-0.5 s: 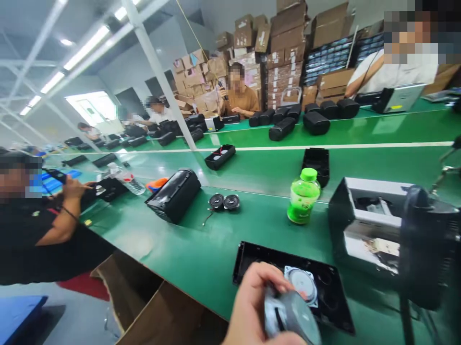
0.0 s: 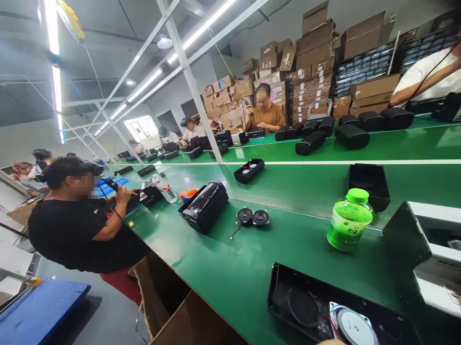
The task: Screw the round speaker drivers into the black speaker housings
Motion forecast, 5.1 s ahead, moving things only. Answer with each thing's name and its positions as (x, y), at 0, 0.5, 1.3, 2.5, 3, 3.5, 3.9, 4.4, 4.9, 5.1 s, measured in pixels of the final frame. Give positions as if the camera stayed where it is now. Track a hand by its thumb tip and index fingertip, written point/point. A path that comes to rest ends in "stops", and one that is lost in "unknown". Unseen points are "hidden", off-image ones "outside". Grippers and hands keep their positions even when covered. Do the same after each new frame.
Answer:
round speaker driver with red wire: (327, 337) (308, 315) (304, 292) (305, 297) (306, 296) (312, 299) (312, 299) hidden hidden hidden

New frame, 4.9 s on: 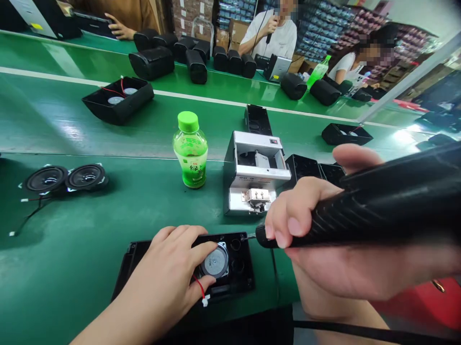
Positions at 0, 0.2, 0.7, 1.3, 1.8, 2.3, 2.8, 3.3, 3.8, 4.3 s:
black electric screwdriver: (375, 209) (341, 211) (291, 206) (299, 197) (280, 198) (267, 213) (273, 228) (281, 247) (375, 150) (354, 146)
left hand: (205, 272)/(216, 253) (204, 273)/(218, 253) (204, 272)/(218, 251) (202, 262)/(215, 251) (204, 273)/(217, 253) (206, 274)/(220, 252) (214, 277)/(219, 255) (208, 278)/(218, 254) (204, 271)/(216, 250) (205, 273)/(216, 250)

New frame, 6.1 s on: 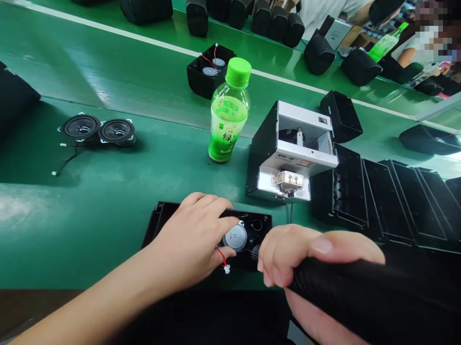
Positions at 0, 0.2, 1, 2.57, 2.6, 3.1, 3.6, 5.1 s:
black electric screwdriver: (375, 302) (377, 327) hidden hidden hidden hidden hidden (243, 196)
left hand: (230, 249)/(236, 230) (233, 252)/(236, 230) (229, 253)/(232, 233) (223, 244)/(233, 226) (223, 244)/(234, 226) (181, 254)/(183, 201) (178, 269)/(166, 200) (176, 264)/(164, 200)
right hand: (335, 269)/(317, 261) (317, 284)/(306, 283) (331, 336)/(301, 291) unknown

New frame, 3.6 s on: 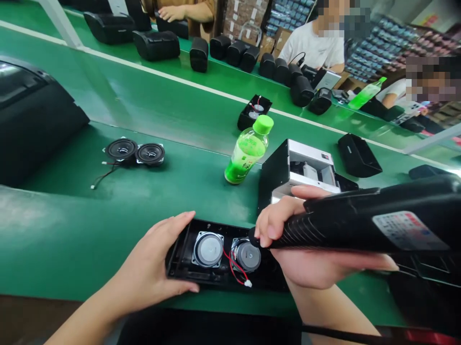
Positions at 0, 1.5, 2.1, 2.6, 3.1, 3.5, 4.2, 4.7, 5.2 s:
black speaker housing: (227, 257) (222, 255) (219, 251) (221, 252) (226, 251) (225, 255) (227, 257) (227, 259) (222, 253)
black electric screwdriver: (367, 220) (274, 219) hidden (459, 172) hidden (351, 306) (289, 341) outside (394, 289)
left hand: (198, 285)/(192, 216) (196, 280)/(191, 216) (190, 267)/(185, 212) (193, 267)/(186, 210) (195, 278)/(190, 212) (199, 287)/(194, 213) (200, 294)/(195, 216) (199, 288)/(194, 217) (194, 278)/(188, 214)
right hand: (421, 271)/(291, 189) (273, 263)/(241, 209) unknown

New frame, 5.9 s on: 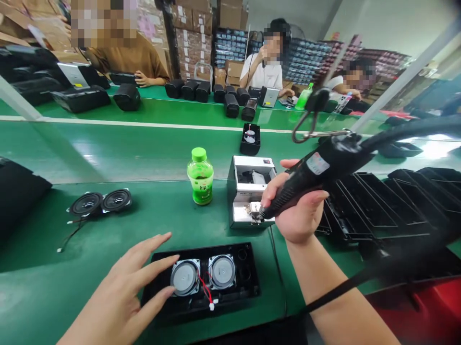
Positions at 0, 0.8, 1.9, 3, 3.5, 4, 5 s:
black electric screwdriver: (311, 172) (269, 226) (223, 229) (210, 235) hidden hidden (291, 172)
left hand: (168, 284)/(177, 257) (181, 296)/(190, 271) (185, 296)/(192, 274) (182, 293)/(190, 272) (182, 293)/(191, 266) (181, 283)/(192, 264) (182, 283)/(191, 263)
right hand: (322, 190)/(281, 164) (310, 252)/(234, 211) (238, 253)/(201, 221) (221, 278)/(184, 236) unknown

